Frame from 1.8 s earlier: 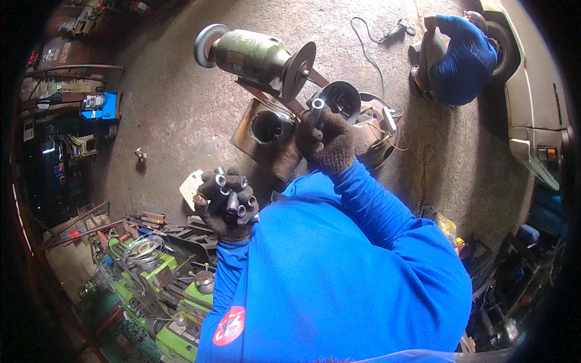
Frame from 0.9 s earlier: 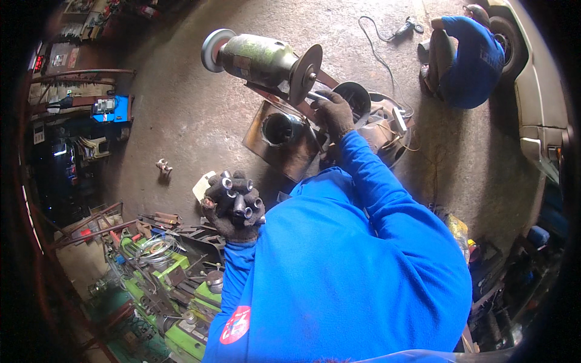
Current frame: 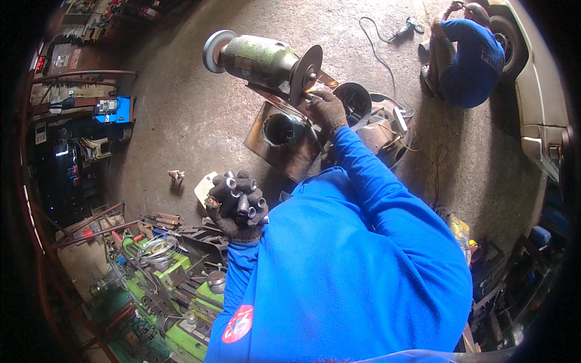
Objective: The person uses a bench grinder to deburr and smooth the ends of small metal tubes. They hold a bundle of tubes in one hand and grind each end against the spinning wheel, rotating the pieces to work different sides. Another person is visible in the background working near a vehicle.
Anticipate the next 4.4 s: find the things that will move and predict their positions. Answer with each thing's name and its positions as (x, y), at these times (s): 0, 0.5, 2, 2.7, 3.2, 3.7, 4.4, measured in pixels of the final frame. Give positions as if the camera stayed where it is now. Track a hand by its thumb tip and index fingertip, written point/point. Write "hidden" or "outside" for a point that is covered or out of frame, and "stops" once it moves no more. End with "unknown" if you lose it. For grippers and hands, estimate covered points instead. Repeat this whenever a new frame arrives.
short metal tube: (311, 96) (310, 98) (309, 102) (312, 97) (311, 97) (309, 99) (284, 126)
bundle of metal tubes: (241, 196) (242, 196) (242, 200) (243, 194) (244, 194) (233, 195) (219, 201)
left hand: (210, 203)/(230, 180) (207, 200)/(224, 181) (213, 206)/(218, 186) (206, 199)/(221, 179) (207, 198)/(224, 177) (197, 191)/(220, 180) (190, 192)/(217, 181)
right hand: (311, 102)/(309, 95) (311, 104)/(310, 94) (311, 104)/(308, 99) (312, 96)/(309, 92) (312, 102)/(309, 94) (308, 121)/(302, 94) (282, 146)/(277, 118)

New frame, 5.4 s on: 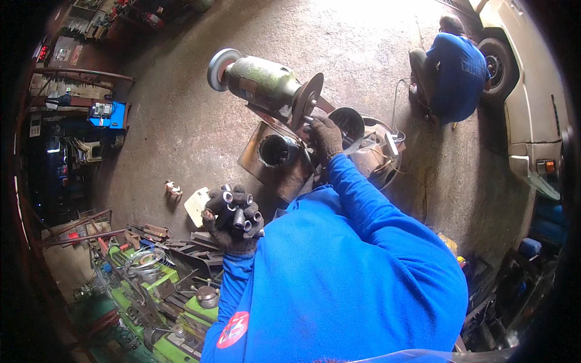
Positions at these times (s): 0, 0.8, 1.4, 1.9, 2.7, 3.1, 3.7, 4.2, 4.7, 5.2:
left hand: (202, 212)/(227, 190) (205, 208)/(213, 191) (204, 211)/(223, 188) (207, 210)/(218, 189) (208, 212)/(221, 194) (209, 211)/(224, 190) stops
right hand: (314, 120)/(311, 117) (310, 126)/(308, 120) (315, 120)/(309, 121) (309, 127)/(308, 118) (311, 123)/(307, 121) (310, 127)/(307, 120) (320, 130)/(316, 121) (313, 128)/(311, 119) (310, 125)/(309, 118) (310, 123)/(309, 122)

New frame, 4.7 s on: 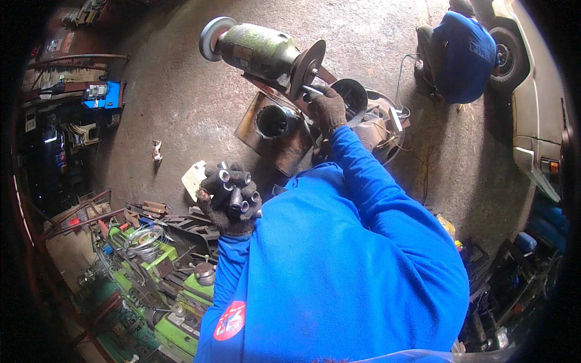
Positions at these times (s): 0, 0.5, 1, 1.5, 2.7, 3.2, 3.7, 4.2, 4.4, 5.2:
short metal tube: (312, 91) (308, 93) (312, 93) (309, 93) (322, 108) (315, 110) (314, 94) stops
right hand: (311, 95)/(310, 88) (311, 94)/(309, 93) (312, 100)/(310, 90) (309, 96)/(309, 89) (327, 115)/(317, 116) (320, 120)/(312, 114) (315, 105)/(311, 93) (313, 101)/(313, 90) (312, 98)/(311, 89) (310, 99)/(311, 95)

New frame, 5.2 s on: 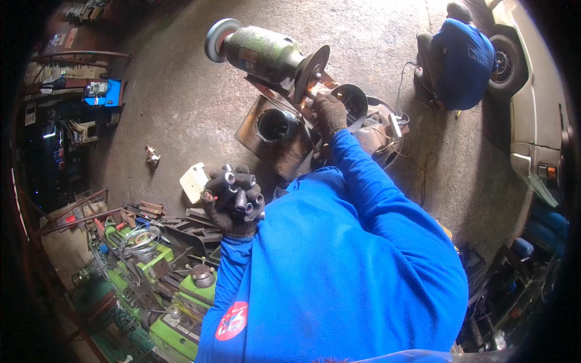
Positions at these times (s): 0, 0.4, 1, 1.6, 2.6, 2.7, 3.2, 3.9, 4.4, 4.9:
short metal tube: (312, 97) (310, 101) (313, 96) (312, 97) (328, 115) (328, 112) (316, 97) (313, 95) stops
right hand: (312, 103)/(313, 100) (313, 107)/(315, 102) (314, 100)/(314, 92) (311, 100)/(310, 94) (317, 129)/(315, 120) (318, 130)/(316, 121) (322, 98)/(320, 95) (313, 97)/(313, 91) (315, 95)/(312, 92) (318, 92)/(311, 97)

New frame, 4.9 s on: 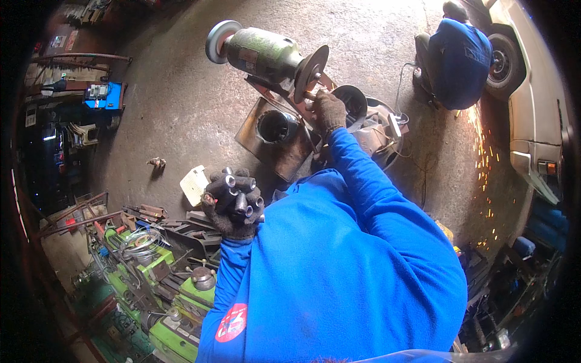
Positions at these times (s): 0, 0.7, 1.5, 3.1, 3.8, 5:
right hand: (319, 92)/(312, 98) (318, 101)/(316, 94) (314, 100)/(312, 94) (314, 104)/(314, 103) (318, 108)/(316, 97) (311, 99)/(312, 98)

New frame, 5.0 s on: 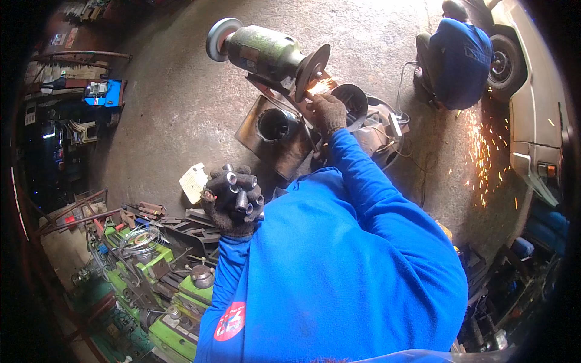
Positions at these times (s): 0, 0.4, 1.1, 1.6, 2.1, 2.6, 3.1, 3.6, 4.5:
short metal tube: (311, 97) (312, 99) (321, 111) (326, 115) (324, 107) (325, 108) (322, 109) (311, 100) (312, 99)
left hand: (202, 194)/(218, 177) (203, 193)/(223, 177) (207, 192)/(225, 176) (208, 192)/(223, 177) (207, 194)/(223, 175) (206, 193)/(221, 179) (205, 190)/(228, 172) (205, 186)/(230, 168) (201, 190)/(225, 170)
right hand: (312, 97)/(313, 97) (315, 108)/(312, 101) (323, 118)/(316, 116) (331, 115)/(317, 117) (337, 108)/(317, 107) (334, 110)/(319, 107) (328, 114)/(318, 107) (312, 109)/(311, 96) (311, 99)/(310, 98)

